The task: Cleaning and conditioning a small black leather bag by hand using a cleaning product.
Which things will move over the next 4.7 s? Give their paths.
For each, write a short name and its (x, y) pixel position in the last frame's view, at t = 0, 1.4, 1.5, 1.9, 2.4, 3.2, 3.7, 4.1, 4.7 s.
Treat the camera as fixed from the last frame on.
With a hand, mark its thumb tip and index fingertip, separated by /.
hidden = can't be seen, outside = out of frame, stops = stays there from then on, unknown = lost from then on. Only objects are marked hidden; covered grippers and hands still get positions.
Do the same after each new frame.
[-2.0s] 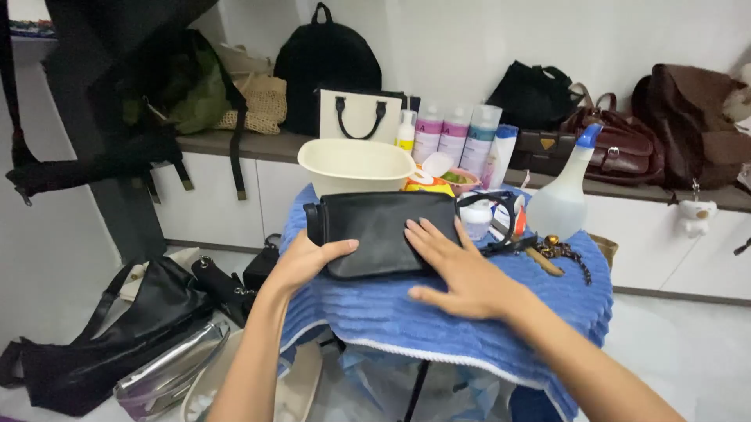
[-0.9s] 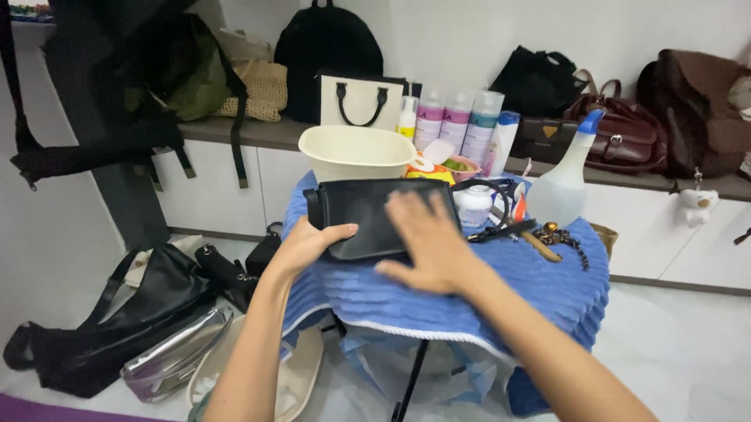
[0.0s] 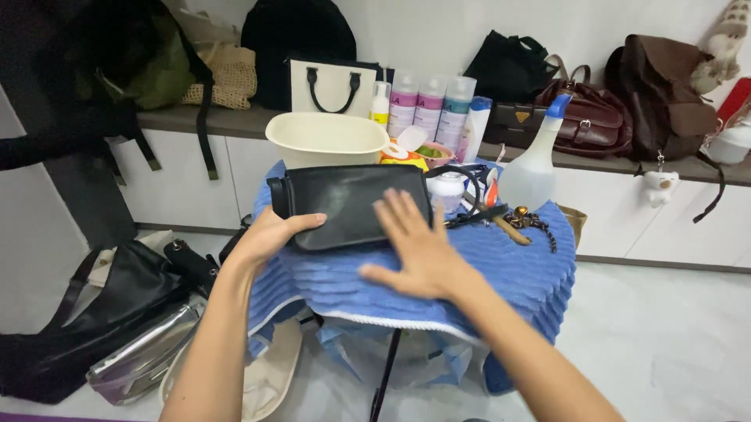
right hand: (357, 273)/(372, 204) (369, 278)/(373, 211) (388, 294)/(378, 234) (372, 238)/(359, 219) (470, 148)/(460, 159) (498, 136)/(473, 143) (496, 140)/(489, 146) (495, 141)/(490, 146) (449, 148)/(449, 149)

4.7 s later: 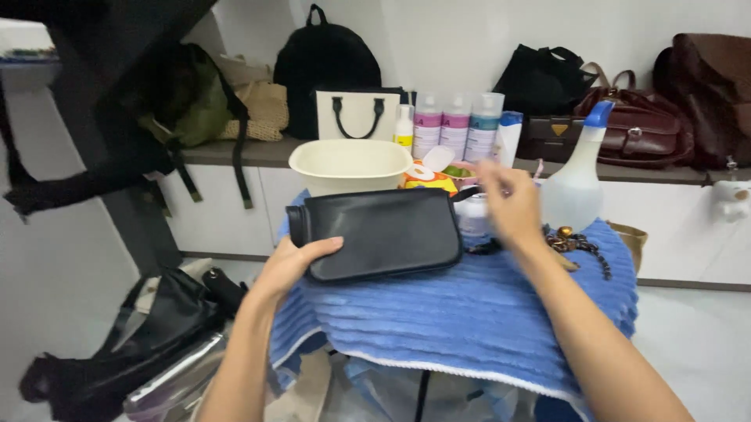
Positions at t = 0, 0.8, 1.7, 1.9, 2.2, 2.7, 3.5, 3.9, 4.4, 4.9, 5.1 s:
left hand: (361, 233)/(332, 222) (334, 214)/(336, 228) (334, 211)/(332, 231) (319, 206)/(331, 231) (311, 212)/(328, 241) (325, 214)/(333, 244) (268, 196)/(298, 221) (284, 196)/(304, 228) (301, 205)/(315, 245) (294, 207)/(315, 246) (289, 210)/(311, 244)
right hand: (475, 166)/(475, 167) (342, 318)/(334, 257) (322, 297)/(325, 231) (336, 281)/(339, 230) (305, 287)/(312, 226) (316, 279)/(317, 224) (322, 287)/(309, 245) (322, 341)/(299, 270) (336, 353)/(315, 274) (323, 325)/(312, 290) (330, 283)/(323, 263)

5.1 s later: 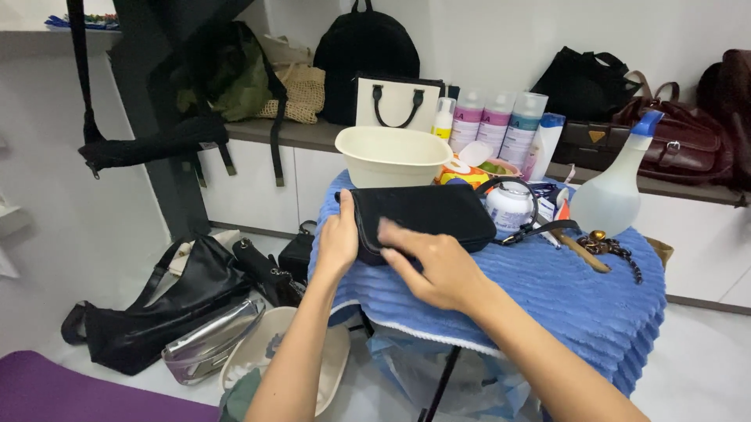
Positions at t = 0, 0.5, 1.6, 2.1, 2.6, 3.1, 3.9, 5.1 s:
left hand: (348, 185)/(357, 221) (355, 189)/(359, 224) (360, 188)/(358, 222) (360, 192)/(355, 223) (346, 189)/(354, 224) (351, 188)/(354, 222) (352, 192)/(355, 221) (364, 191)/(350, 212)
right hand: (382, 254)/(374, 237) (389, 275)/(379, 236) (362, 257)/(416, 251) (358, 253)/(405, 245) (361, 246)/(399, 244) (373, 262)/(391, 249) (376, 250)/(395, 239) (378, 256)/(394, 245)

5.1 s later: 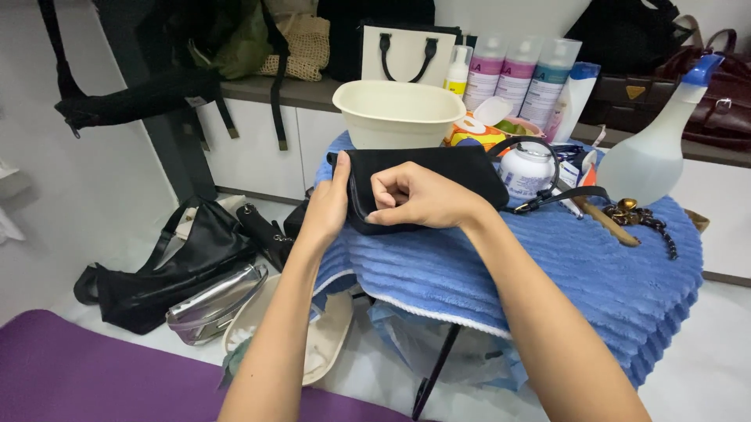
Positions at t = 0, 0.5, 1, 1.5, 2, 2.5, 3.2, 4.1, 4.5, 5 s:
left hand: (355, 147)/(345, 173) (350, 152)/(341, 178) (353, 144)/(352, 182) (352, 141)/(352, 184) (344, 145)/(357, 187) (342, 148)/(358, 183) (342, 151)/(349, 180) (349, 143)/(346, 175) (351, 156)/(360, 201) (343, 158)/(360, 204)
right hand: (373, 222)/(391, 210) (375, 225)/(388, 214) (369, 216)/(387, 206) (351, 205)/(380, 190) (358, 195)/(375, 193) (350, 179)/(377, 181) (355, 166)/(359, 181) (374, 147)/(370, 149) (384, 176)/(399, 169) (376, 171)/(389, 161)

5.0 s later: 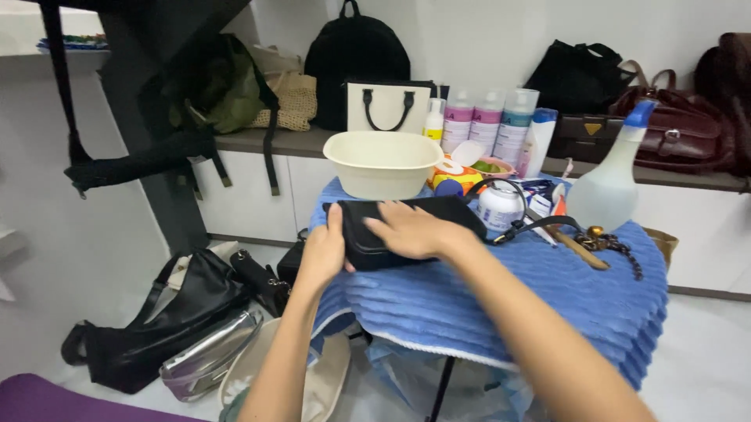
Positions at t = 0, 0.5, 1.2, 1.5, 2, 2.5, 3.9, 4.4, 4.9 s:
small black leather bag: (410, 232) (419, 232) (418, 232) (432, 234) (431, 235) (432, 237) (430, 242) (437, 246) (429, 247)
left hand: (334, 206)/(352, 246) (359, 207)/(358, 245) (333, 203)/(343, 226) (333, 197)/(338, 219) (336, 196)/(340, 221) (338, 199)/(342, 227) (337, 201)/(339, 225) (340, 202)/(341, 227) (345, 201)/(341, 229)
right hand: (365, 216)/(376, 206) (370, 264)/(344, 232) (342, 213)/(338, 209) (354, 227)/(339, 236) (368, 227)/(370, 219) (356, 240)/(357, 219) (375, 229)/(388, 215) (362, 232)/(370, 219) (457, 248)/(450, 233)

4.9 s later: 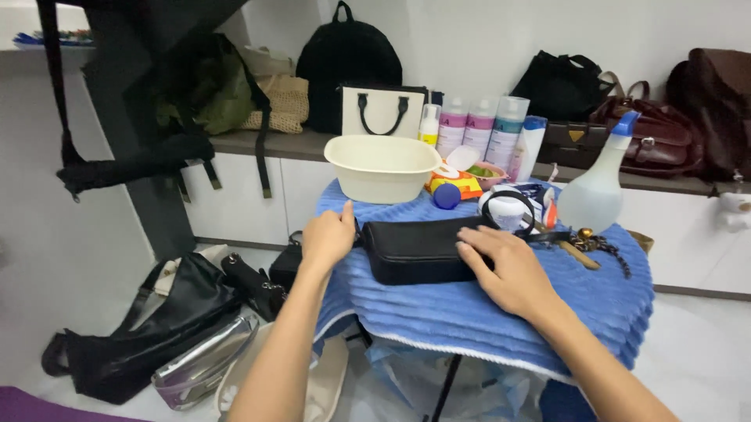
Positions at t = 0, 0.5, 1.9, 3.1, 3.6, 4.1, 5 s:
small black leather bag: (432, 250) (434, 229) (430, 241) stops
left hand: (350, 204)/(344, 232) (401, 173)/(387, 167) (354, 185)/(370, 204) (352, 192)/(366, 215) stops
right hand: (462, 250)/(454, 236) (462, 255)/(460, 227) (372, 222)/(381, 204) (376, 226)/(363, 203) (362, 215)/(355, 201) (364, 225)/(354, 202) (364, 224)/(356, 202)

